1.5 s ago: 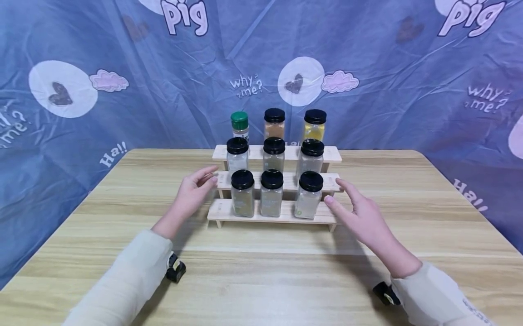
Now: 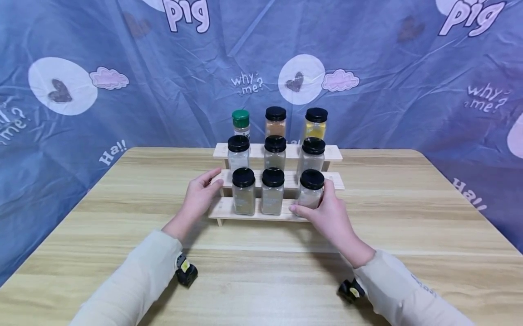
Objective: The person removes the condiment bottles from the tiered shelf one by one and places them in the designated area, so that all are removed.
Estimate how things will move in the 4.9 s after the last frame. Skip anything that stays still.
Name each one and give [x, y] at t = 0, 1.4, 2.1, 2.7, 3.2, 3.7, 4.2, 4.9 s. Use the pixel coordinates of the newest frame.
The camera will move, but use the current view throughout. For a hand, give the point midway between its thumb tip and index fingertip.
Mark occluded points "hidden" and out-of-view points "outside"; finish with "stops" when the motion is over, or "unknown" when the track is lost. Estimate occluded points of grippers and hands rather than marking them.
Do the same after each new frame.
black-lidded jar of off-white powder: [310, 193] [312, 194] [317, 192] [327, 186] [342, 179] [357, 171] [365, 167] [364, 164]
right hand: [309, 196] [312, 199] [316, 197] [324, 187] [338, 180] [357, 172] [367, 168] [366, 163]

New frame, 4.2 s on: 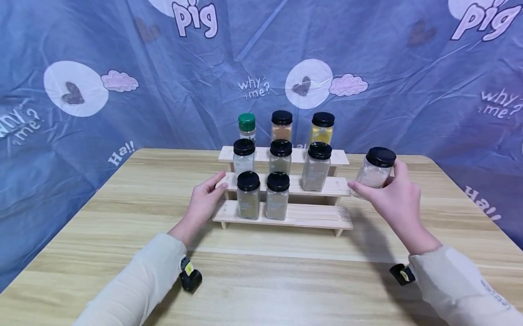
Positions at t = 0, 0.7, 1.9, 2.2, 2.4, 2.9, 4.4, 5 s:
black-lidded jar of off-white powder: [373, 173] [372, 169] [364, 174] stops
right hand: [374, 173] [374, 168] [367, 176] [366, 177] [365, 177] [364, 176] [370, 178] [313, 196]

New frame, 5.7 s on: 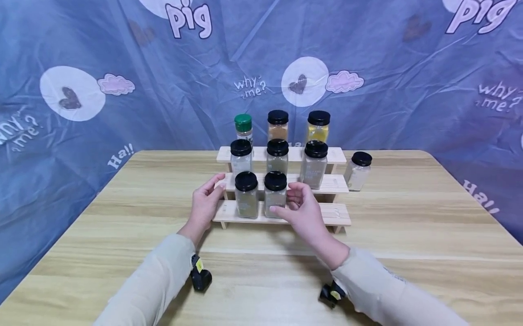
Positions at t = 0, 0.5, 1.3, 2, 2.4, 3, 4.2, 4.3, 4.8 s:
black-lidded jar of gray-beige powder: [275, 195] [275, 195] [275, 194] [277, 195] [283, 193] [293, 192] [344, 178] [350, 177] [376, 167]
right hand: [286, 199] [278, 198] [275, 198] [278, 198] [283, 196] [293, 195] [344, 179] [350, 178] [376, 167]

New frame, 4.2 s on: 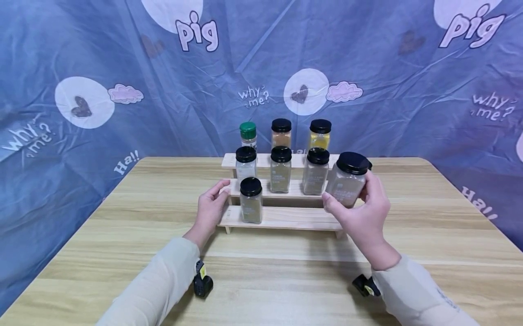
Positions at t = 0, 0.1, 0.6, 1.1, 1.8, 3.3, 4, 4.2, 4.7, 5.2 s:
black-lidded jar of gray-beige powder: [346, 183] [351, 181] [376, 172] [389, 170] [401, 172] [391, 177] [386, 177] [383, 177] stops
right hand: [345, 183] [351, 182] [376, 172] [389, 171] [402, 173] [395, 177] [391, 178] [387, 180] [384, 181] [383, 183]

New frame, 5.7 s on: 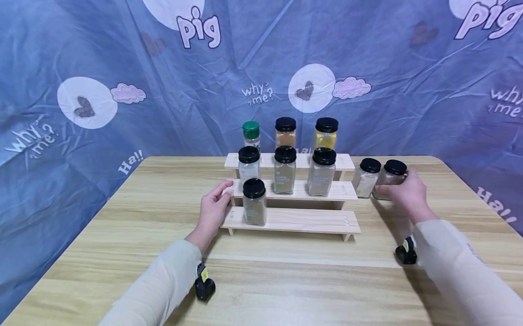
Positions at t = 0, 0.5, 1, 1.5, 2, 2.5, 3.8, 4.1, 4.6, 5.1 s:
right hand: [398, 181] [408, 163] [406, 150] [388, 149] [368, 155] [343, 168] [292, 196] [282, 202] [272, 206] [262, 208]

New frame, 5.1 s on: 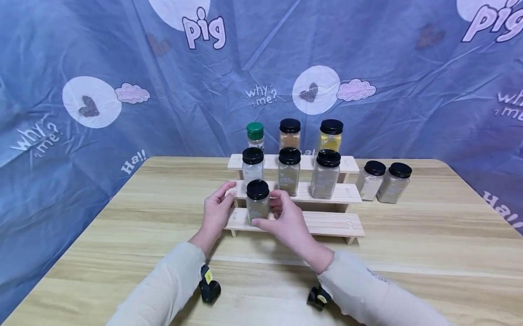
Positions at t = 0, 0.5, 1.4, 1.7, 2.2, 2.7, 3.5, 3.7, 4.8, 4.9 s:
black-lidded jar of olive-brown powder: [258, 203] [257, 204] [257, 203] [258, 203] [264, 196] [279, 188] [308, 188] [318, 184] [368, 185] [372, 185]
right hand: [265, 210] [257, 210] [257, 209] [257, 209] [261, 202] [274, 195] [303, 195] [313, 195] [361, 193] [366, 193]

